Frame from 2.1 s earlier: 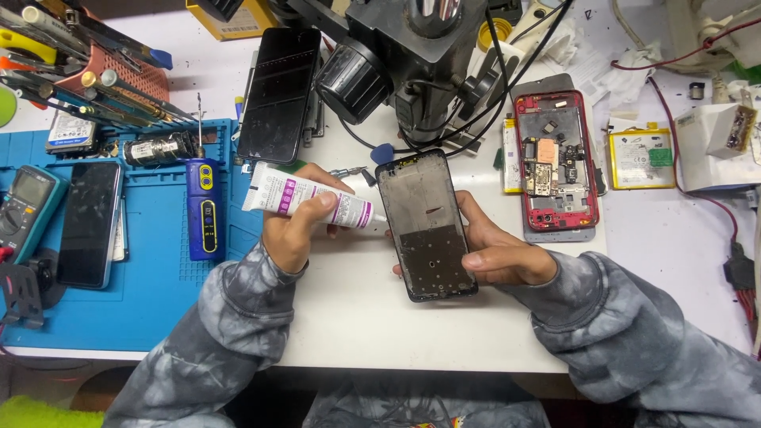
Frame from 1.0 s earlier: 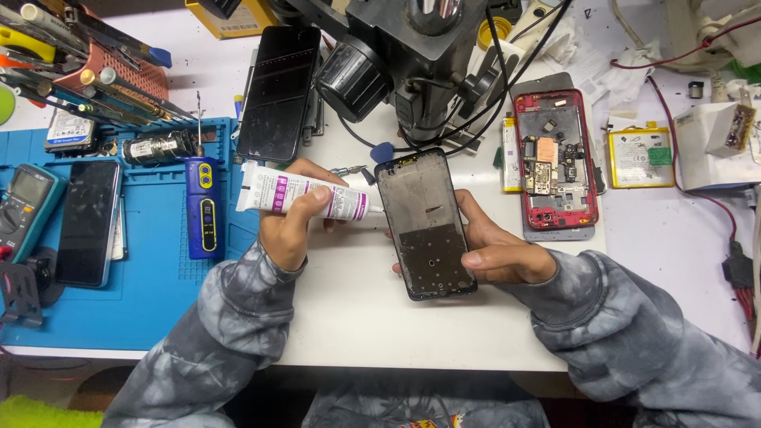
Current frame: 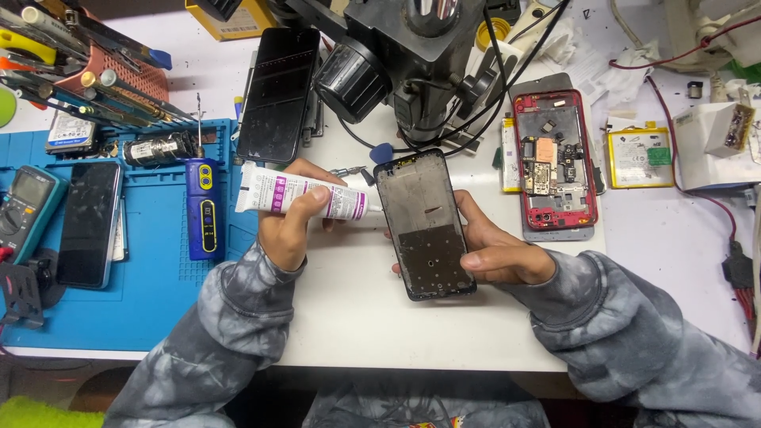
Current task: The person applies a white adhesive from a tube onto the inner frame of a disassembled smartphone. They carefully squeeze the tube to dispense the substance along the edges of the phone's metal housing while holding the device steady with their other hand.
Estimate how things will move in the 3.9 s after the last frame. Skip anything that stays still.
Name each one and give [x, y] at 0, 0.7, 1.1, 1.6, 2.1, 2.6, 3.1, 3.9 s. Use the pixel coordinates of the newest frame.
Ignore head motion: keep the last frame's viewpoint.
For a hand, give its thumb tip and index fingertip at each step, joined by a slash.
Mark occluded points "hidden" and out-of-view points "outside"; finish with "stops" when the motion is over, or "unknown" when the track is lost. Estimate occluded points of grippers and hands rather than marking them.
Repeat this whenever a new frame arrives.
white and purple glue tube: [304, 196] [300, 193] [298, 193] [294, 190] [294, 190] [306, 200] [321, 214] [331, 222]
left hand: [321, 193]/[335, 188] [315, 187]/[331, 181] [313, 186]/[330, 179] [309, 183]/[326, 175] [310, 183]/[324, 177] [326, 197]/[342, 193] [342, 212]/[356, 208] [351, 222]/[364, 215]

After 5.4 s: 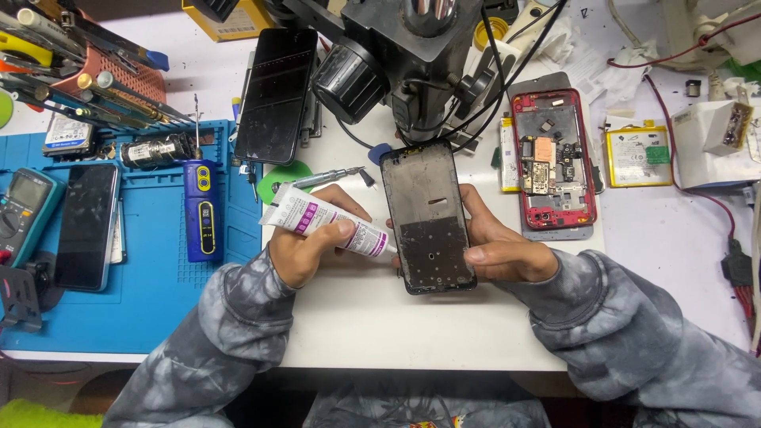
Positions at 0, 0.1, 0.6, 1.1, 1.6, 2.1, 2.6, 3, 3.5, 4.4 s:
white and purple glue tube: [328, 224] [325, 222] [329, 223] [321, 218] [319, 216] [321, 217] [319, 214] [317, 215] [315, 211] [311, 206]
left hand: [351, 222]/[364, 217] [348, 221]/[362, 214] [350, 220]/[365, 215] [344, 216]/[358, 211] [345, 214]/[358, 210] [345, 215]/[357, 208] [343, 209]/[355, 202] [341, 209]/[354, 201] [336, 209]/[348, 202] [329, 202]/[344, 195]

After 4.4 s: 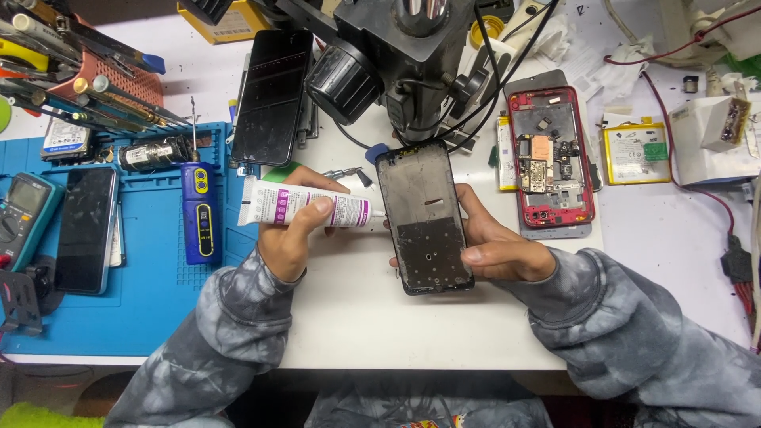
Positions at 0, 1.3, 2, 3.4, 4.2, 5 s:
white and purple glue tube: [307, 207] [335, 238] [339, 244] [335, 241] [331, 238] [324, 230]
black and grey phone frame: [424, 218] [432, 204] stops
left hand: [325, 203]/[340, 195] [358, 239]/[373, 232] [366, 248]/[379, 240] [363, 242]/[377, 235] [358, 234]/[372, 226] [348, 225]/[362, 217]
right hand: [466, 267]/[426, 196] [473, 250]/[439, 185] stops

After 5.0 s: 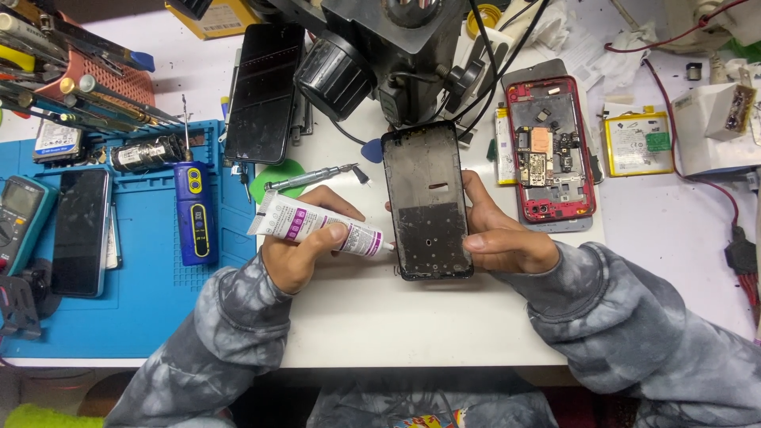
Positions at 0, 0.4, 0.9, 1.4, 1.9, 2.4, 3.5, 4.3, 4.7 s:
white and purple glue tube: [319, 228] [319, 227] [320, 227] [313, 221] [330, 245] [339, 250] [337, 250] [335, 251] [328, 243]
left hand: [343, 223]/[357, 214] [343, 222]/[357, 213] [343, 223]/[357, 214] [336, 217]/[350, 207] [354, 246]/[370, 238] [371, 257]/[385, 248] [365, 257]/[380, 247] [363, 257]/[376, 247] [356, 246]/[368, 237]

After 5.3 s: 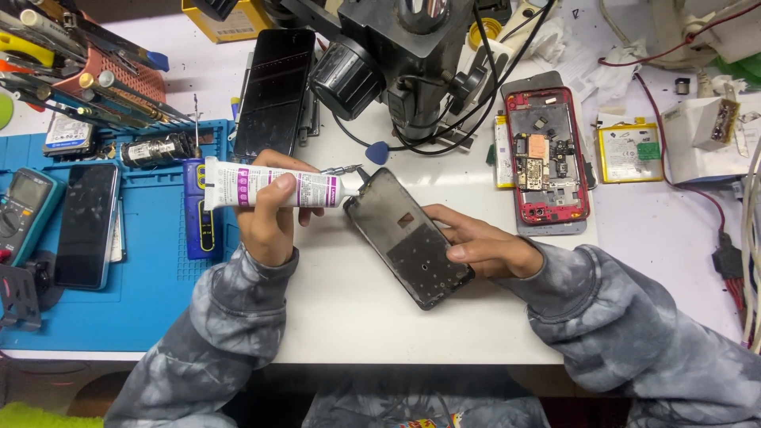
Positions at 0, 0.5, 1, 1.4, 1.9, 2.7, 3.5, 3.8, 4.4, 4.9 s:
white and purple glue tube: [275, 188] [275, 188] [297, 192] [351, 213] [388, 209] [439, 221] [438, 233] [438, 233] [443, 237] [455, 240]
black and grey phone frame: [409, 238] [397, 247] [395, 241] [390, 234] stops
left hand: [286, 179]/[310, 171] [288, 180]/[311, 174] [311, 187]/[333, 177] [293, 209]/[379, 187] [358, 224]/[388, 180] [346, 187]/[360, 171] [335, 204]/[370, 184] [336, 204]/[368, 182] [341, 200]/[367, 180] [343, 187]/[360, 170]
right hand: [454, 252]/[405, 216] [455, 240]/[409, 212] [456, 231]/[412, 192] [431, 254]/[422, 193] [431, 257]/[419, 219] [456, 215]/[442, 183] [449, 223]/[433, 195] [448, 223]/[434, 195] [455, 222]/[437, 201] [456, 237]/[438, 209]

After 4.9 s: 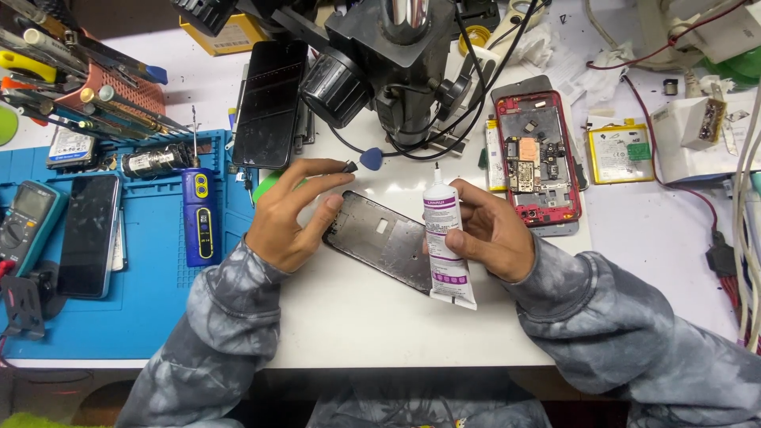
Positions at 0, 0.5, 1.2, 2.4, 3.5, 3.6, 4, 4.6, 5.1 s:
white and purple glue tube: [447, 244] [443, 277] [444, 289] [443, 289] [446, 292] [446, 292] [444, 296] stops
small black tube cap: [350, 168] [353, 221] [361, 241] [358, 239] [359, 245] [359, 246] [379, 267] stops
left hand: [336, 193]/[353, 177] [350, 226]/[350, 213] [356, 240]/[362, 232] [353, 236]/[358, 230] [358, 239]/[363, 236] [357, 242]/[364, 238] [378, 268]/[385, 265] [380, 271]/[386, 263] [384, 276]/[391, 266]
right hand: [447, 241]/[430, 213] [431, 281]/[417, 259] [430, 299]/[417, 276] [431, 299]/[416, 275] [426, 300]/[415, 279] [426, 301]/[416, 280] [420, 302]/[411, 284] [418, 307]/[411, 289] [418, 310]/[410, 293]

